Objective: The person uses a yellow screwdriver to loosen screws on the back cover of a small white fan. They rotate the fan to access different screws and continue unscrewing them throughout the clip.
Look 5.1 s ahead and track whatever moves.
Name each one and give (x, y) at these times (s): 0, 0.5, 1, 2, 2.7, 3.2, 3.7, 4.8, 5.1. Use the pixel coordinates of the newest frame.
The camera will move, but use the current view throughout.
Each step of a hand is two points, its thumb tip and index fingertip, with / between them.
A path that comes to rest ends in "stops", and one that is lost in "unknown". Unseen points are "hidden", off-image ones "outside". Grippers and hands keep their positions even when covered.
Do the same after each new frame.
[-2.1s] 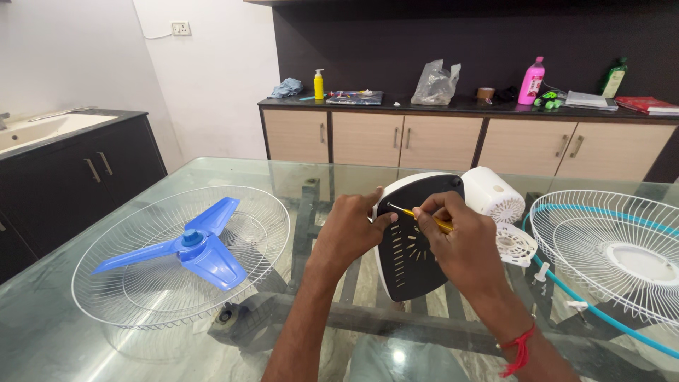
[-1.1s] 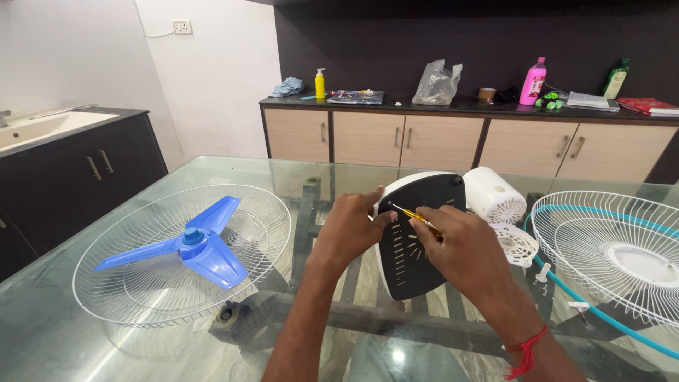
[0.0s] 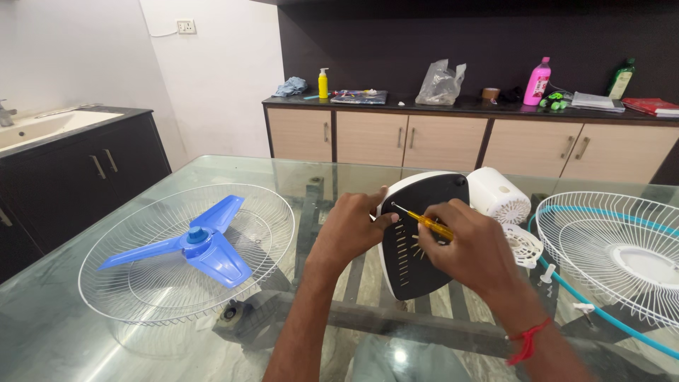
yellow screwdriver: (424, 221) (423, 219) (415, 220) (418, 222) (416, 216) (414, 220) (427, 221) (444, 216) (515, 229)
left hand: (396, 217)/(387, 186) (396, 218)/(387, 186) (395, 218)/(386, 185) (396, 217)/(389, 185) (396, 219)/(389, 186) (397, 219)/(390, 187) (398, 218)/(391, 187) (405, 207)/(389, 191) (395, 201)/(386, 195)
right hand: (420, 225)/(429, 214) (414, 224)/(420, 214) (410, 228)/(421, 220) (414, 229)/(428, 231) (416, 220)/(419, 216) (419, 217)/(422, 221) (415, 220)/(425, 217) (432, 223)/(443, 214) (503, 241)/(521, 231)

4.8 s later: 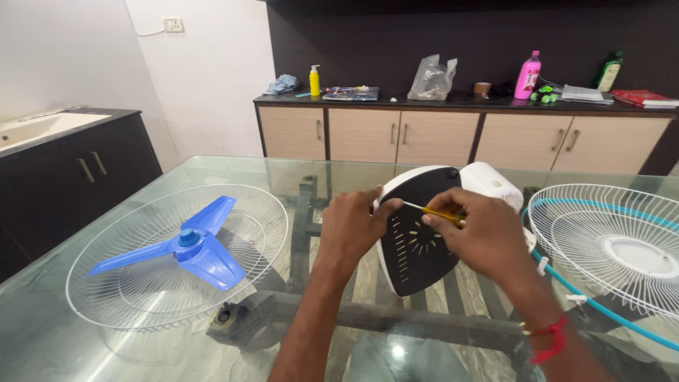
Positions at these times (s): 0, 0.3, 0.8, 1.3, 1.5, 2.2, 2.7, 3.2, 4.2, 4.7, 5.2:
yellow screwdriver: (436, 213) (507, 224) (546, 257) (547, 266) (546, 266) (539, 219) (512, 194) (458, 210) (427, 226) (426, 227) (419, 234)
white fan base with black vented cover: (420, 229) (418, 232) (417, 231) (417, 232) (419, 232) (422, 231) (419, 224) (400, 190) (402, 187) stops
left hand: (398, 204)/(382, 189) (388, 199)/(379, 193) (392, 223)/(372, 180) (388, 255)/(366, 206) (386, 268)/(373, 242) (396, 251)/(389, 249) (386, 216)/(373, 232) (369, 191)/(369, 208) stops
right hand: (424, 220)/(435, 211) (495, 237)/(513, 226) (548, 277)/(545, 272) (548, 290)/(548, 282) (549, 292)/(552, 284) (525, 237)/(532, 238) (496, 209)/(489, 209) (443, 232)/(446, 223) (407, 250)/(420, 243) (406, 253)/(421, 242) (408, 246)/(413, 241)

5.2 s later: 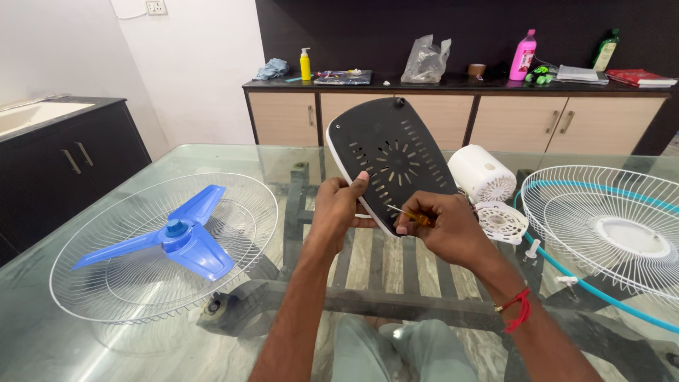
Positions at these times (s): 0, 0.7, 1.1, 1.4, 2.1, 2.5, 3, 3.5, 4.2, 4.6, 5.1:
yellow screwdriver: (412, 215) (417, 225) (424, 212) (441, 188) (480, 156) (439, 178) (425, 192) (423, 192) (413, 193) stops
white fan base with black vented cover: (393, 164) (386, 160) (383, 159) (374, 154) stops
left hand: (363, 173)/(363, 187) (353, 169)/(360, 183) (352, 170)/(358, 181) (343, 164)/(354, 180) stops
right hand: (401, 228)/(406, 222) (401, 229)/(411, 224) (402, 232)/(416, 216) (443, 212)/(442, 183) (472, 150)/(461, 150) (429, 184)/(419, 177) (420, 194)/(413, 182) (415, 198)/(410, 180) (409, 204)/(427, 164) (410, 201)/(431, 171) (413, 199)/(442, 178)

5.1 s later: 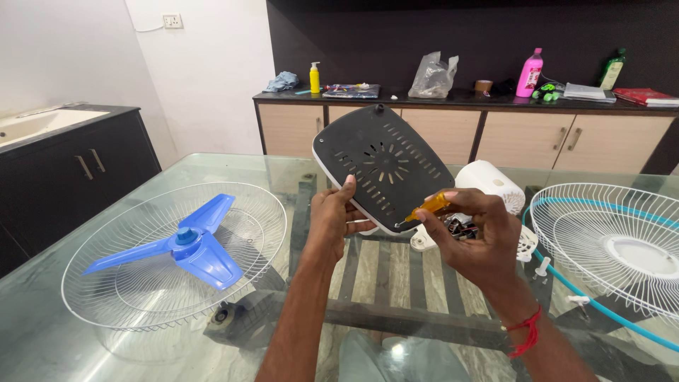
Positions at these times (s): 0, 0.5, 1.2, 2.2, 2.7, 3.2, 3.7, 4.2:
right hand: (422, 216)/(451, 195) (424, 215)/(445, 199) (422, 217)/(442, 199) (424, 217)/(438, 202) (426, 217)/(443, 203) (427, 217)/(449, 211) (428, 215)/(456, 210) (429, 216)/(457, 217)

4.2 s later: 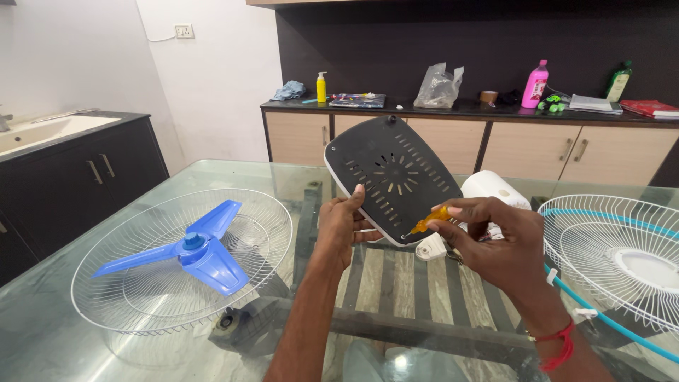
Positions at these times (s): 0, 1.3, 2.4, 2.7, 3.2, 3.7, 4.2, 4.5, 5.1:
right hand: (435, 226)/(463, 227) (431, 231)/(452, 221) (428, 225)/(458, 224) (429, 231)/(446, 222) (432, 230)/(455, 216) (428, 232)/(452, 214) (436, 224)/(450, 212) (440, 224)/(459, 213) (438, 226)/(460, 224)

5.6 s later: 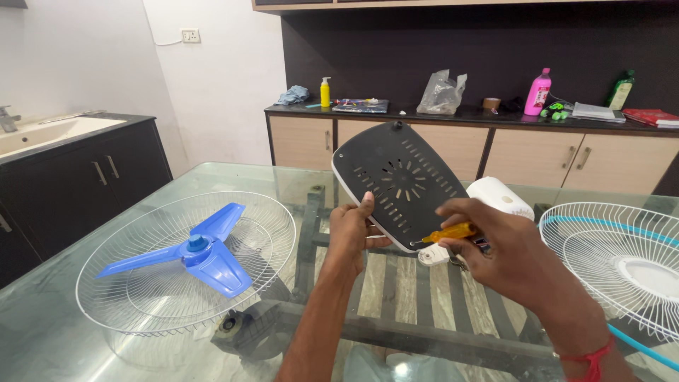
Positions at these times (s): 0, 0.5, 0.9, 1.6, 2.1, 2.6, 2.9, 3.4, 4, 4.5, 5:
yellow screwdriver: (445, 235) (438, 246) (432, 248) (428, 251) (431, 254) (424, 254) (419, 255) (420, 260) (410, 259) stops
right hand: (447, 247)/(445, 210) (436, 258)/(438, 240) (429, 259)/(429, 239) (424, 260)/(431, 247) (421, 259)/(436, 257) (426, 264)/(418, 249) (424, 264)/(418, 253) (422, 267)/(425, 263) (413, 268)/(409, 262) (415, 267)/(420, 267) (417, 265)/(417, 259)

